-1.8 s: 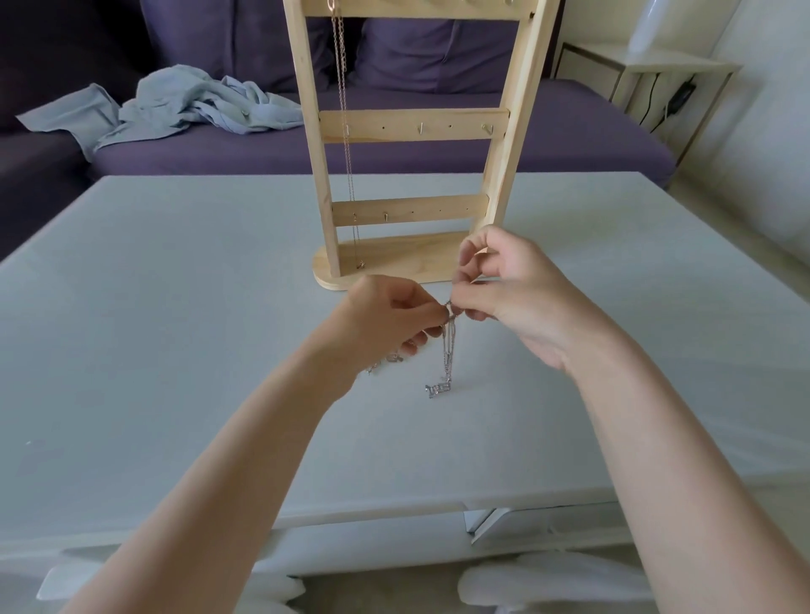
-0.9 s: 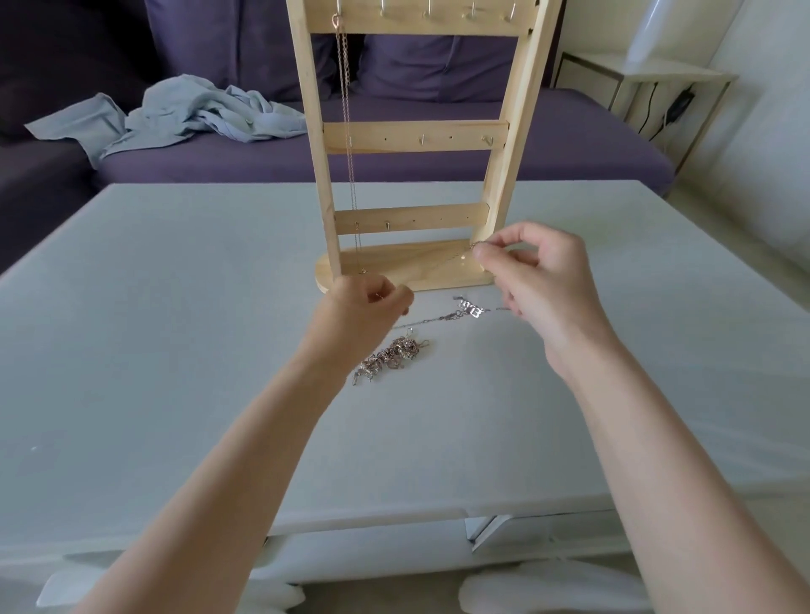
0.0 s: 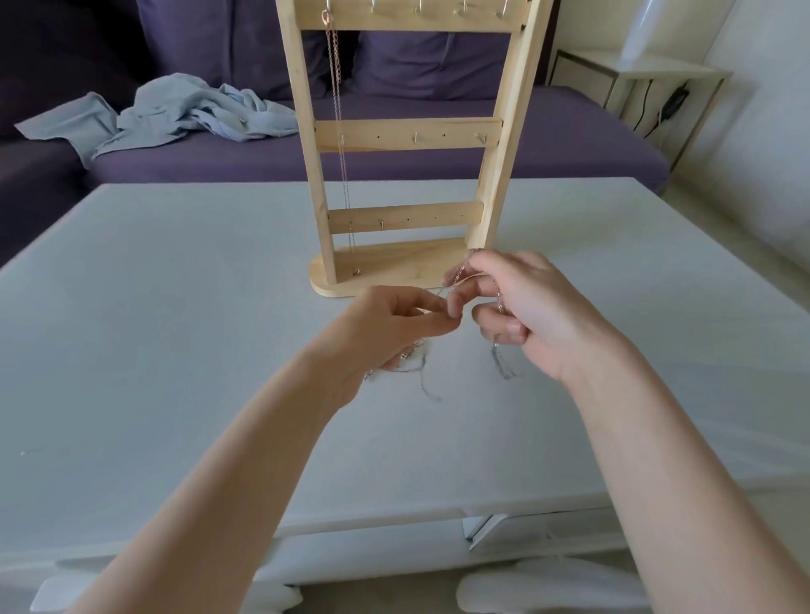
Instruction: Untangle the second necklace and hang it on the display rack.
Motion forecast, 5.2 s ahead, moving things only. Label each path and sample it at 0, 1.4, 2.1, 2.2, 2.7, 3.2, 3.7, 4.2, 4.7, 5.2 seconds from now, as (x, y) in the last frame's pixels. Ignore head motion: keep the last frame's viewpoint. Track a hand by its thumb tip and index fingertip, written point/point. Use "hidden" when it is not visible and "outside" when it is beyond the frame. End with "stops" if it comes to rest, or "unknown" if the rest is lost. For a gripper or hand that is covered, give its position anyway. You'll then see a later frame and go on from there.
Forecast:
silver necklace with letter pendant: (461, 286) (401, 316) (381, 299) (387, 295) (429, 284) (435, 272) (462, 259) (439, 287) (424, 238) (425, 294)
left hand: (465, 318)/(456, 326) (340, 258)/(359, 284) (370, 263)/(392, 283) (375, 265)/(397, 289) (418, 289)/(429, 303) (409, 280)/(424, 285) (395, 301)/(404, 302) (425, 289)/(436, 300) (370, 288)/(374, 297) (312, 204)/(335, 201)
right hand: (469, 265)/(447, 286) (441, 313)/(435, 316) (407, 301)/(398, 296) (414, 291)/(408, 296) (443, 269)/(442, 279) (480, 237)/(472, 247) (499, 225)/(495, 241) (438, 242)/(446, 259) (490, 199)/(498, 220) (473, 307)/(469, 322)

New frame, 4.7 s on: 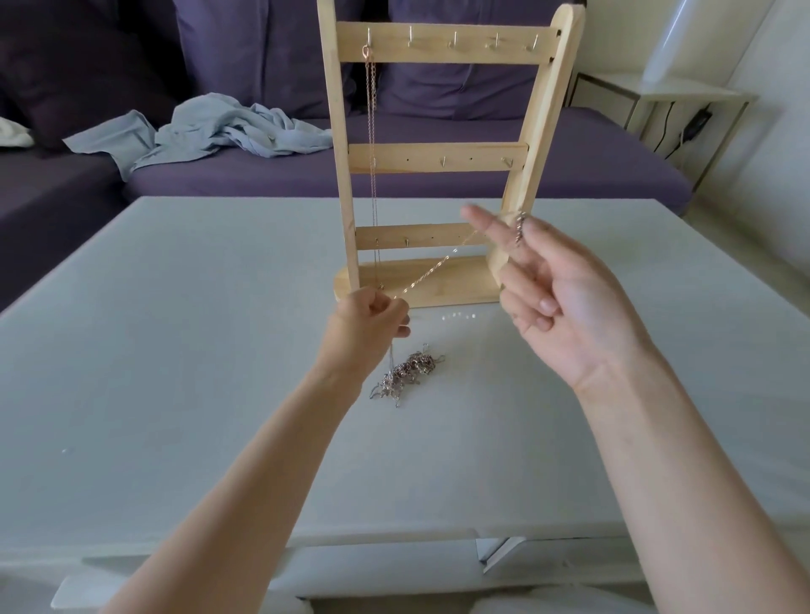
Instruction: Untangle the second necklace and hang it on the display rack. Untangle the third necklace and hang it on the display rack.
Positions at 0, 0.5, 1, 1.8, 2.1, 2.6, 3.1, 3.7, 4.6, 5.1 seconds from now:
silver necklace with letter pendant: (449, 258) (451, 312) (467, 335) (437, 326) (424, 252) (406, 121) (413, 157) (400, 180) (405, 167) (405, 167)
tangled silver chain necklace: (408, 373) (408, 373) (408, 373) (408, 373) (408, 373) (408, 373) (408, 373) (408, 373) (411, 377) (458, 349)
left hand: (394, 304)/(397, 313) (344, 223)/(366, 221) (444, 254)/(474, 265) (395, 256)/(421, 272) (404, 220)/(426, 240) (374, 100)/(400, 109) (381, 131)/(409, 146) (381, 223)/(397, 233) (382, 375)/(380, 370) (374, 352)/(389, 346)
right hand: (517, 223)/(526, 244) (494, 326)/(489, 340) (478, 296)/(463, 281) (415, 268)/(412, 279) (411, 150)/(411, 163) outside/(421, 17) (436, 78)/(430, 98) (399, 217)/(403, 229) (444, 371)/(436, 366) (464, 317)/(463, 313)

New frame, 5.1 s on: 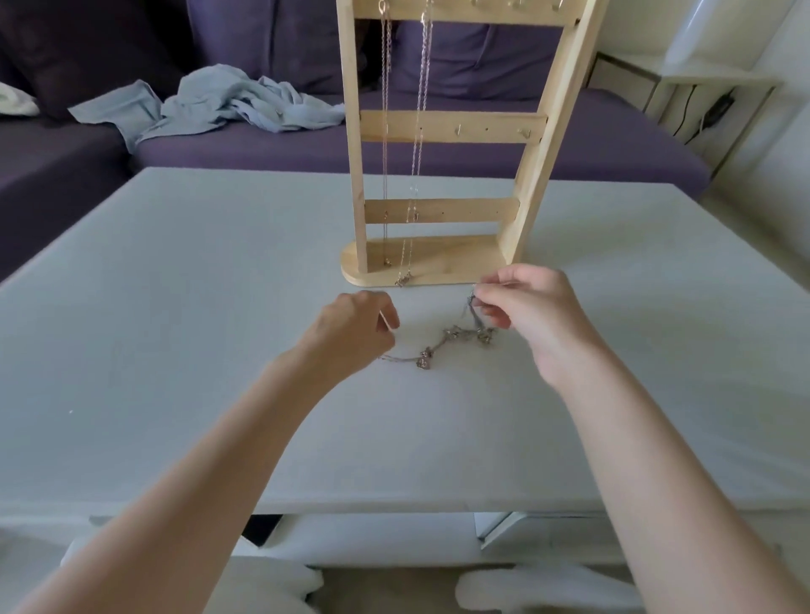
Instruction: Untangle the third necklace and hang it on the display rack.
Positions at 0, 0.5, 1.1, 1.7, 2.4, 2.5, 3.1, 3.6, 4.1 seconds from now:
tangled silver chain necklace: (468, 323) (480, 266) (462, 280) (462, 286) (481, 295) (479, 293) (467, 296) (453, 299) (451, 300)
left hand: (382, 326)/(397, 321) (468, 282)/(476, 279) (450, 256)/(467, 250) (460, 261)/(458, 245) (468, 267)/(453, 230) (450, 259)/(437, 231) (451, 270)/(451, 278) (443, 277)/(443, 275) (448, 270)/(449, 280)
right hand: (475, 293)/(474, 288) (492, 243)/(486, 239) (465, 262)/(466, 254) (468, 261)/(461, 249) (470, 271)/(478, 270) (464, 269)/(469, 273) (458, 261)/(461, 285) (454, 273)/(445, 282) (448, 260)/(441, 276)

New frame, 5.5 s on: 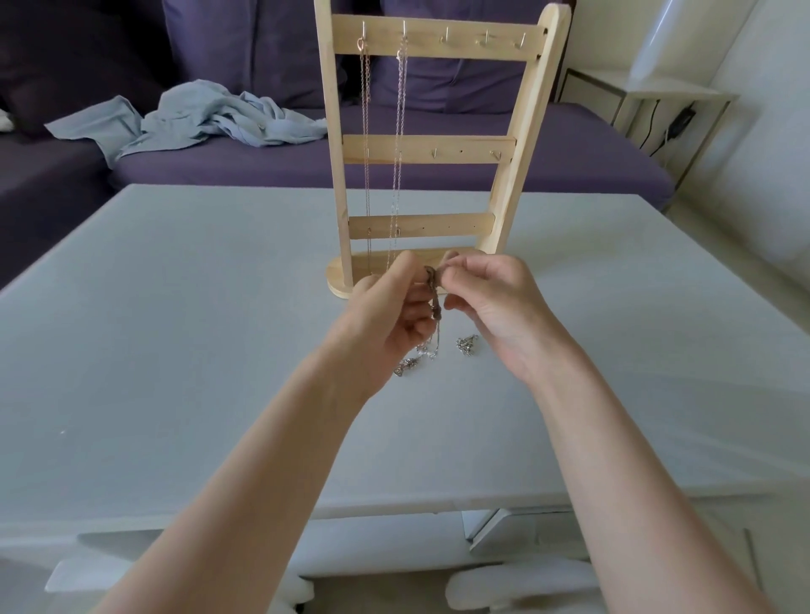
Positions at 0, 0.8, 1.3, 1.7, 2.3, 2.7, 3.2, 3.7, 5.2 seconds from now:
tangled silver chain necklace: (434, 304) (452, 315) (435, 294) (442, 291) (441, 326) (421, 330) (437, 323) (433, 322) (421, 308)
left hand: (424, 277)/(426, 282) (457, 281)/(465, 286) (413, 261)/(418, 264) (422, 276)/(425, 278) (448, 296)/(449, 315) (433, 288)/(438, 303) (442, 301)/(446, 320) (427, 312)/(423, 318) (417, 286)/(431, 293)
right hand: (427, 280)/(433, 289) (455, 262)/(451, 271) (444, 261)/(452, 258) (448, 287)/(443, 296) (497, 263)/(502, 276) (436, 301)/(442, 286) (449, 289)/(457, 302) (430, 307)/(434, 319) (443, 282)/(447, 268)

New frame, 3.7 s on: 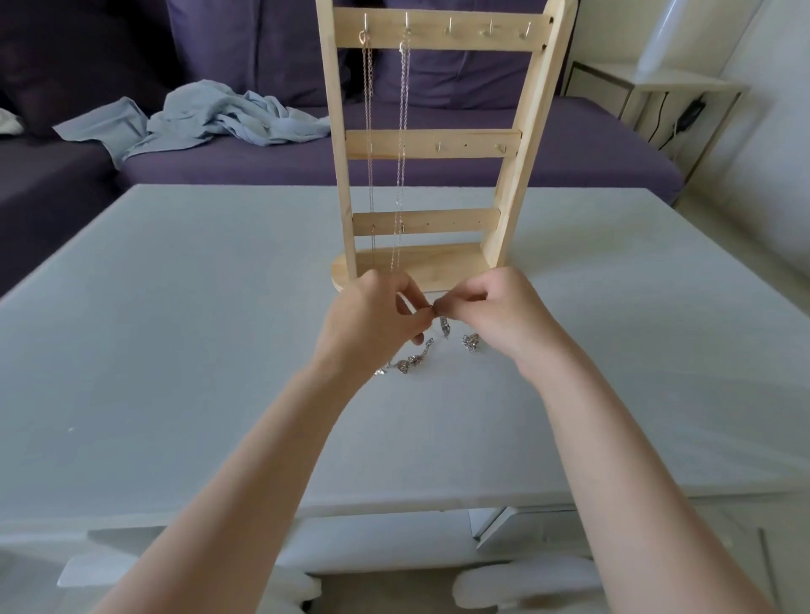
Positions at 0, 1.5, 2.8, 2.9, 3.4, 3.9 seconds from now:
tangled silver chain necklace: (438, 319) (425, 304) (426, 335) (429, 335) (426, 319) (410, 331)
left hand: (432, 309)/(428, 316) (421, 282)/(436, 290) (432, 307)/(428, 317) (440, 300)/(434, 316) (415, 282)/(419, 289) (416, 269)/(422, 282)
right hand: (435, 304)/(439, 316) (448, 279)/(452, 264) (425, 326)/(435, 339) (431, 313)/(434, 329) (443, 266)/(472, 286) (422, 277)/(410, 291)

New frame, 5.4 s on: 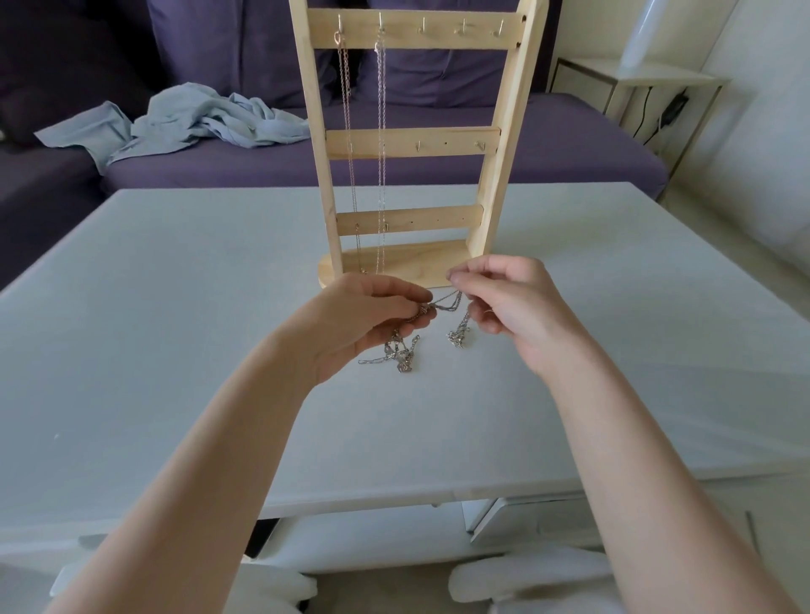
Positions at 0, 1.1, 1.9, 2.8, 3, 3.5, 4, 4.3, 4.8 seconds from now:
tangled silver chain necklace: (430, 310) (410, 316) (415, 328) (414, 347) (410, 347) (408, 380) (415, 388) (419, 396) (423, 389)
left hand: (414, 312)/(431, 302) (417, 289)/(411, 272) (413, 319)/(403, 296) (406, 329)/(403, 312) (407, 328)/(401, 314) (408, 354)/(406, 326) (424, 373)/(413, 336) (417, 372)/(423, 345) (428, 364)/(431, 328)
right hand: (449, 280)/(447, 279) (428, 284)/(409, 279) (422, 305)/(416, 286) (419, 330)/(389, 287) (421, 329)/(391, 293) (415, 357)/(394, 322) (419, 367)/(400, 341) (423, 371)/(412, 338) (422, 366)/(421, 328)

